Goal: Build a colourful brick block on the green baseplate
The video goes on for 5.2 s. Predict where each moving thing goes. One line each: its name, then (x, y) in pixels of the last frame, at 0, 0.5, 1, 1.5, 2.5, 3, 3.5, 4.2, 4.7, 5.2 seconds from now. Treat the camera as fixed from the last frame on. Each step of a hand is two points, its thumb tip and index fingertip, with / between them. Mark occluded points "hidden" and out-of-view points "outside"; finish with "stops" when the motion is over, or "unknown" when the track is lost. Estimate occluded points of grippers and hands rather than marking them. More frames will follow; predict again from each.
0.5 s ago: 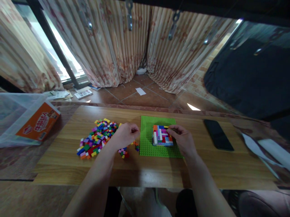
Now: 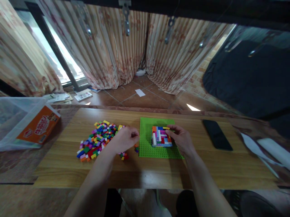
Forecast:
small yellow brick: hidden hidden hidden (144, 133) (172, 129) (170, 129) (169, 130) hidden hidden hidden
left hand: (139, 137)/(139, 143) (134, 137)/(134, 141) (135, 133)/(137, 135) (147, 135)/(149, 129) (149, 136)/(152, 132) (148, 137)/(151, 133) (148, 138)/(152, 134) (156, 144)/(156, 140) (158, 146)/(155, 141) (135, 126)/(138, 125)
right hand: (165, 130)/(167, 127) (171, 125)/(170, 127) (177, 124)/(175, 125) (152, 137)/(148, 132) (172, 131)/(171, 128) (170, 131)/(170, 129) (171, 129)/(170, 127) (168, 128)/(169, 130) (170, 129)/(170, 132) (148, 137)/(148, 134)

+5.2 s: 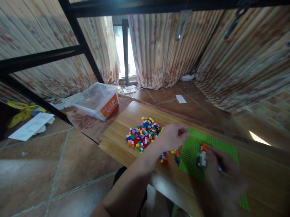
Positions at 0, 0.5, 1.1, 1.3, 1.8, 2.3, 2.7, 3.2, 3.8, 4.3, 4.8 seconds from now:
yellow brick: hidden hidden hidden (175, 131) (201, 146) (207, 148) (207, 146) (210, 148) (223, 150) (226, 157) hidden
left hand: (187, 134)/(189, 134) (163, 130)/(163, 128) (164, 128)/(167, 128) (176, 131)/(178, 129) (201, 149)/(205, 145) (210, 151)/(207, 152) (210, 151)/(206, 149) (213, 152)/(208, 151) (205, 148)/(202, 149) (200, 145)/(198, 146) (199, 145)/(197, 147)
right hand: (203, 153)/(201, 148) (186, 152)/(182, 149) (192, 154)/(187, 151) (197, 153)/(191, 149) (205, 151)/(201, 144) (206, 151)/(202, 149) (210, 151)/(204, 149) (213, 152)/(204, 149) (228, 155)/(221, 152) (228, 159)/(222, 157) (220, 155)/(215, 152)

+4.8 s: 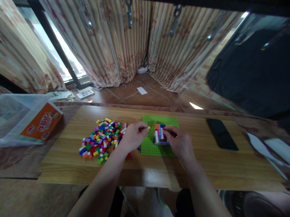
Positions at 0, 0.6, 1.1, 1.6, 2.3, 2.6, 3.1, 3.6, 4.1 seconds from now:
small yellow brick: (149, 128) (151, 129) (154, 132) (157, 131) (156, 132) (168, 128) (166, 131) (167, 132) hidden
left hand: (149, 130)/(149, 132) (149, 131)/(151, 133) (152, 134)/(154, 135) (155, 134)/(157, 135) (153, 134)/(156, 136) (150, 131)/(152, 133) stops
right hand: (165, 131)/(163, 130) (165, 129)/(165, 129) (165, 129)/(166, 129) (159, 133)/(155, 131) (158, 134)/(154, 134) (169, 130)/(166, 130) (168, 132)/(166, 133) stops

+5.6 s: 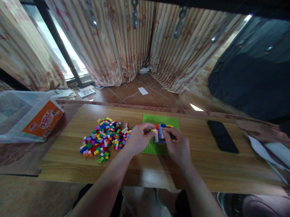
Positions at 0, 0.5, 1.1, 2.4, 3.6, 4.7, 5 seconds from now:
left hand: (154, 133)/(158, 129) (157, 133)/(161, 133) (151, 128)/(153, 129) (152, 129)/(154, 130) (156, 131)/(156, 130) (155, 128)/(156, 130) (152, 126)/(153, 128)
right hand: (165, 131)/(161, 131) (161, 134)/(156, 133) (178, 130)/(175, 130) (167, 132)/(165, 130) (160, 133)/(157, 129) (159, 135)/(156, 135) (168, 131)/(167, 130)

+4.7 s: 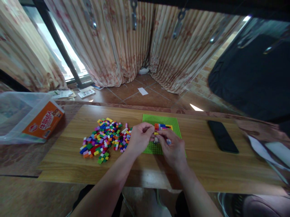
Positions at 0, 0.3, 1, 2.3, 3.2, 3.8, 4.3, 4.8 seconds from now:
left hand: (155, 129)/(155, 131) (152, 127)/(152, 129) (153, 129)/(153, 130) (152, 132)/(154, 133) (153, 131)/(154, 133) (158, 133)/(159, 132) (155, 133)/(157, 133) (156, 136)/(158, 135)
right hand: (159, 135)/(156, 135) (168, 132)/(166, 131) (175, 132)/(172, 132) (161, 135)/(160, 135) (165, 141)/(156, 135) (162, 138)/(158, 132) (176, 133)/(172, 131) (167, 136)/(164, 135)

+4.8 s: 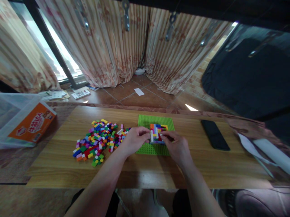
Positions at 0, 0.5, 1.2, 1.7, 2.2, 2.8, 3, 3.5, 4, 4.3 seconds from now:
white brick: hidden hidden hidden hidden hidden hidden hidden (138, 128) (154, 134) (169, 128)
left hand: (151, 136)/(153, 135) (151, 136)/(153, 135) (151, 138)/(153, 139) (150, 137)/(153, 138) (116, 119)/(119, 118) (119, 130)/(119, 134) (119, 129)/(120, 133) (138, 128)/(139, 130) (154, 137)/(156, 136) (154, 137)/(155, 136)
right hand: (162, 136)/(159, 135) (161, 134)/(158, 131) (160, 132)/(160, 130) (162, 132)/(163, 130) (131, 151)/(128, 149) (123, 154)/(121, 153) (124, 153)/(120, 152) (143, 139)/(143, 131) (154, 139)/(151, 130) (171, 132)/(168, 126)

